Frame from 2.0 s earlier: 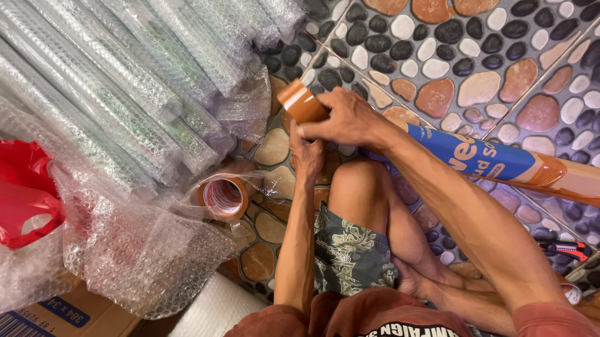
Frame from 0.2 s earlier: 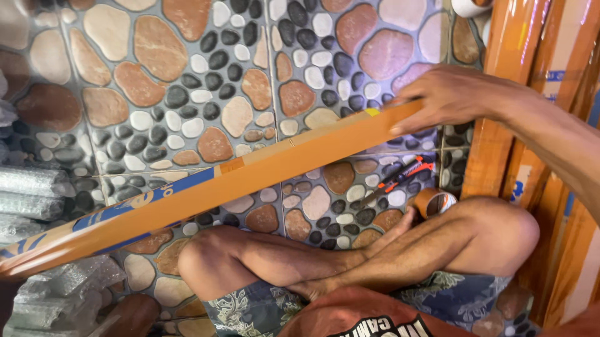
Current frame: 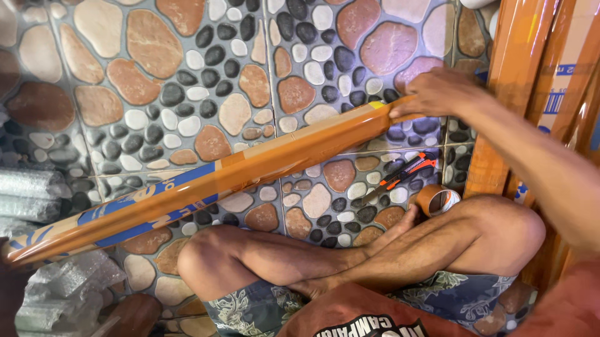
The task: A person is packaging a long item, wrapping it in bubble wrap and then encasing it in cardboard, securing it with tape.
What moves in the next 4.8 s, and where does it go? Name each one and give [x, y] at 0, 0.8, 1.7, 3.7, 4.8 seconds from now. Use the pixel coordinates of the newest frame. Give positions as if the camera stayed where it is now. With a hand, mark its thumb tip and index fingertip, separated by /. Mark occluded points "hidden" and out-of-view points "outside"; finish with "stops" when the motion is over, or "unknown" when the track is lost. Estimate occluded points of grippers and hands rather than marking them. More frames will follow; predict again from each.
long cardboard package wrapped in orange tape: [214, 180] [235, 169] [244, 168] [343, 291] [317, 300]
roll of orange-brown packing tape: hidden [427, 94] [442, 71] stops
black and red utility knife: [398, 178] [398, 178] [440, 152] [422, 133] [422, 133]
left hand: [13, 247]/[10, 223] [383, 133]/[410, 94] [360, 140]/[413, 95] [278, 333]/[240, 286] [229, 320]/[190, 306]
right hand: [391, 122]/[427, 114] [409, 114]/[418, 104] [450, 187]/[446, 160] unknown

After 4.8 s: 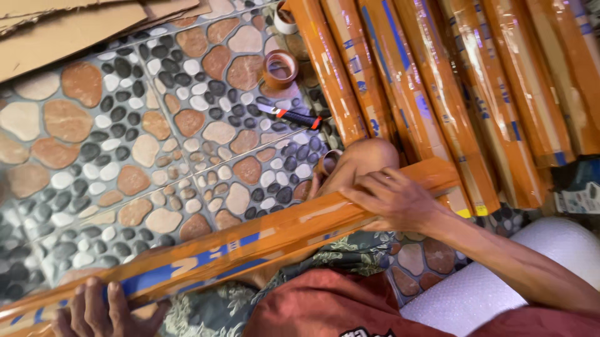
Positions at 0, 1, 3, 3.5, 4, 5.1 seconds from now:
long cardboard package wrapped in orange tape: [230, 251] [365, 114] [395, 48] hidden hidden hidden
cardboard sheet with blue and yellow print: [66, 14] [66, 14] [66, 14] [66, 14] [25, 6] [170, 160]
left hand: [160, 299]/[116, 289] [112, 229]/[92, 224] outside unknown
right hand: [369, 235]/[347, 194] [453, 197]/[455, 170] [379, 98]/[380, 89] outside [124, 38]/[129, 41] [245, 185]/[250, 182]

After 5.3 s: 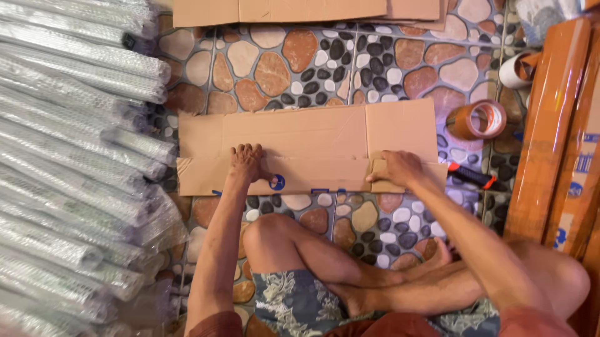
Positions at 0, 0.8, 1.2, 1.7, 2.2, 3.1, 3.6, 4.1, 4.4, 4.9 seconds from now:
cardboard sheet with blue and yellow print: [309, 150] [303, 172] [319, 226] [285, 289] [341, 205] [315, 168] [329, 170] [324, 166] [297, 181] [315, 173]
long bubble-wrapped tube: hidden hidden hidden hidden hidden hidden hidden [36, 149] [224, 186] [326, 179]
left hand: [279, 186]/[262, 159] [355, 212]/[353, 211] [316, 238]/[317, 234] outside [183, 261]/[181, 252] [252, 240]/[256, 221] [136, 155]/[110, 162] [125, 162]/[128, 163] [365, 201]/[348, 184] [329, 226]/[320, 218]
right hand: [370, 184]/[383, 169] [388, 220]/[389, 216] [421, 252]/[419, 234] [446, 276]/[499, 261] [445, 204]/[453, 206] [392, 202]/[396, 200] [389, 209]/[380, 198] [384, 216]/[383, 187] [293, 214]/[297, 161] [381, 190]/[363, 172]

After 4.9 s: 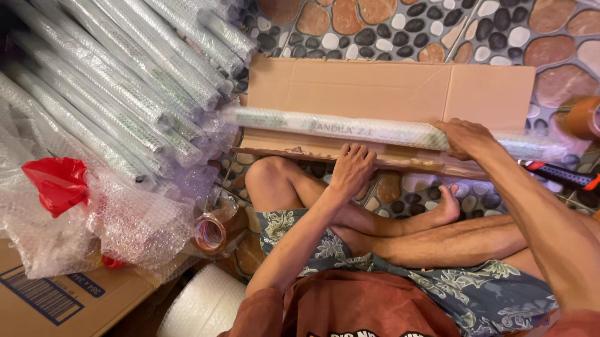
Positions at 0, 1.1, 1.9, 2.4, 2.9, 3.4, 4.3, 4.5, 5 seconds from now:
cardboard sheet with blue and yellow print: [386, 114] [370, 112] [372, 120] [369, 127] [360, 138] [367, 138] [367, 116] [363, 119] [368, 123]
long bubble-wrapped tube: [389, 131] [361, 143] [371, 146] [368, 147] [359, 155] [365, 151] [365, 121] [361, 124] [366, 126]
left hand: [378, 174]/[373, 162] [375, 141]/[367, 126] [368, 169]/[359, 141] [303, 158]/[298, 135] [307, 173]/[305, 145] [381, 168]/[361, 141] [385, 126]/[369, 96] [384, 132]/[367, 108] [387, 126]/[364, 121]
right hand: [444, 159]/[431, 135] [417, 163]/[420, 134] [445, 183]/[460, 153] [438, 177]/[450, 154] [416, 186]/[417, 156] [415, 177]/[412, 150] [413, 111]/[424, 98] [410, 118]/[425, 106] [411, 145]/[427, 121]

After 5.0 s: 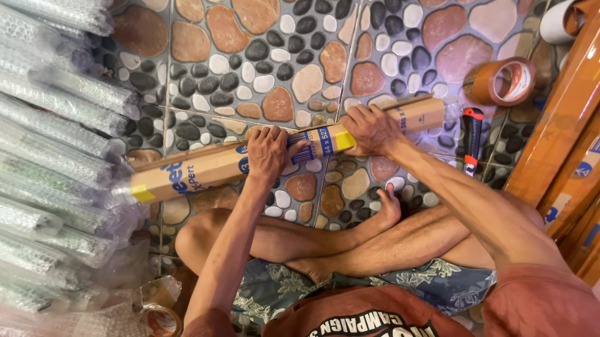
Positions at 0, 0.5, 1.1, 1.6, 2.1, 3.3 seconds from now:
roll of orange-brown packing tape: [500, 82] [500, 82] [500, 82] [500, 82] [503, 79] [345, 171]
cardboard sheet with blue and yellow print: [289, 150] [289, 143] [335, 83] [299, 85] [298, 46] [302, 159]
long bubble-wrapped tube: [289, 151] [289, 143] [335, 83] [299, 85] [298, 46] [302, 159]
left hand: [309, 148]/[284, 148] [298, 165]/[282, 136] [380, 66]/[343, 69] [322, 70]/[296, 53] [335, 59]/[284, 31] [320, 161]/[310, 143]
right hand: [340, 154]/[348, 128] [384, 137]/[379, 101] [334, 189]/[350, 160] [327, 253]/[332, 226] [461, 95]/[479, 81] [348, 194]/[354, 163]

